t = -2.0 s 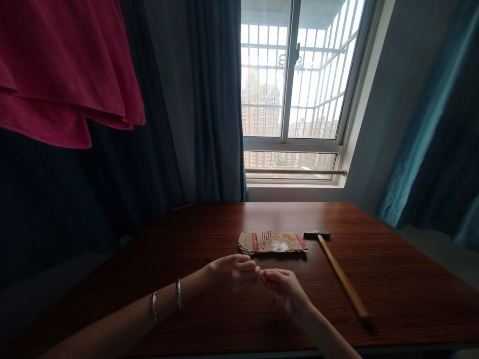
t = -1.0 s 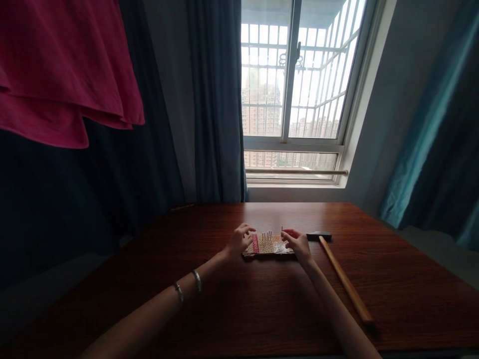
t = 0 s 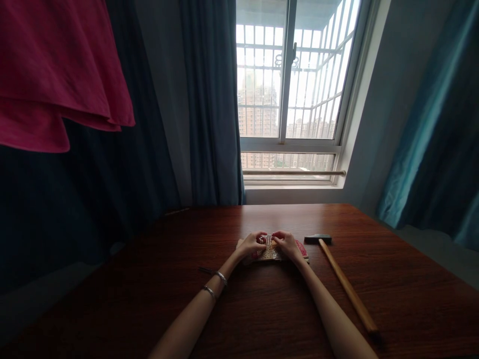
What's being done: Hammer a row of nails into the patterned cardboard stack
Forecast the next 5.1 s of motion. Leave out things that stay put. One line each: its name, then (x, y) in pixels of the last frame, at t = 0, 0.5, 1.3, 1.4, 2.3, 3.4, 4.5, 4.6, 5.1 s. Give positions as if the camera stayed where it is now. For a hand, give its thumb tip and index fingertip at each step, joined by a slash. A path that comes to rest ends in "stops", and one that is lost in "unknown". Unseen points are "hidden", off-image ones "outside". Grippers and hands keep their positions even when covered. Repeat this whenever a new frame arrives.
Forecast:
right hand: (274, 237)/(271, 236) (274, 237)/(270, 236) (274, 237)/(270, 237) (274, 238)/(271, 238) (274, 237)/(270, 238) (273, 238)/(270, 239) (296, 232)/(293, 226) (307, 238)/(305, 231) (332, 265)/(335, 264)

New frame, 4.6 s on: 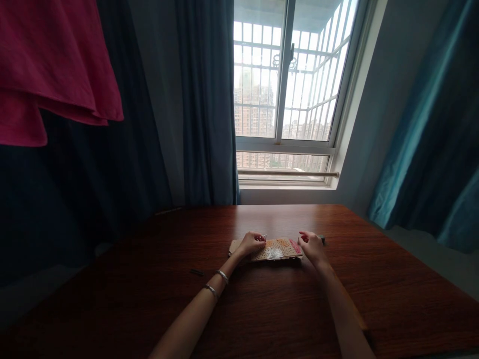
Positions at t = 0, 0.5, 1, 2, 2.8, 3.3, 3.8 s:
wooden-handled hammer: (332, 267) (330, 270) (324, 252) (290, 252) stops
right hand: (301, 239)/(299, 233) (325, 266)/(327, 265) (319, 250)/(318, 251) (282, 239)/(287, 247) (282, 239)/(286, 248) stops

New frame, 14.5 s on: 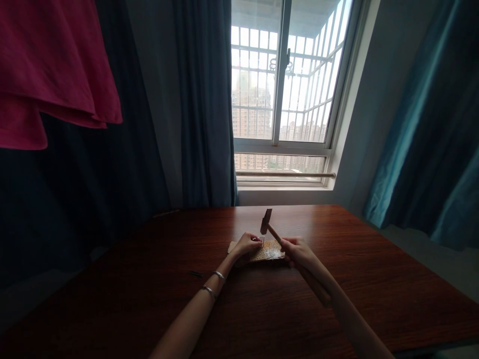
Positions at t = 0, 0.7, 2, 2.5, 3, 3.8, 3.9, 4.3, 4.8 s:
wooden-handled hammer: (289, 252) (291, 251) (290, 253) (287, 256) (289, 254) (289, 259) (290, 258) (293, 257) (318, 257)
right hand: (280, 240)/(279, 247) (281, 239)/(279, 246) (281, 240)/(279, 247) (278, 242)/(275, 248) (280, 242)/(278, 249) (281, 245)/(280, 252) (281, 245)/(281, 252) (285, 244)/(283, 249) (312, 251)/(309, 251)

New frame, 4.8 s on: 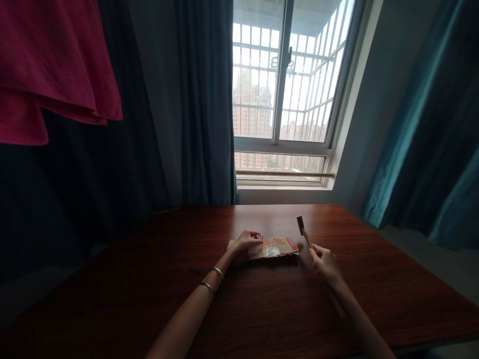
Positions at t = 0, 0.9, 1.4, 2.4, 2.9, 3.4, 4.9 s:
wooden-handled hammer: (316, 255) (331, 271) stops
left hand: (263, 242)/(262, 236) (245, 243)/(244, 235) (254, 246)/(252, 238) (260, 243)/(260, 240) (261, 244)/(260, 242) (261, 244)/(260, 243) (242, 248)/(243, 239)
right hand: (311, 249)/(307, 250) (329, 267)/(327, 260) stops

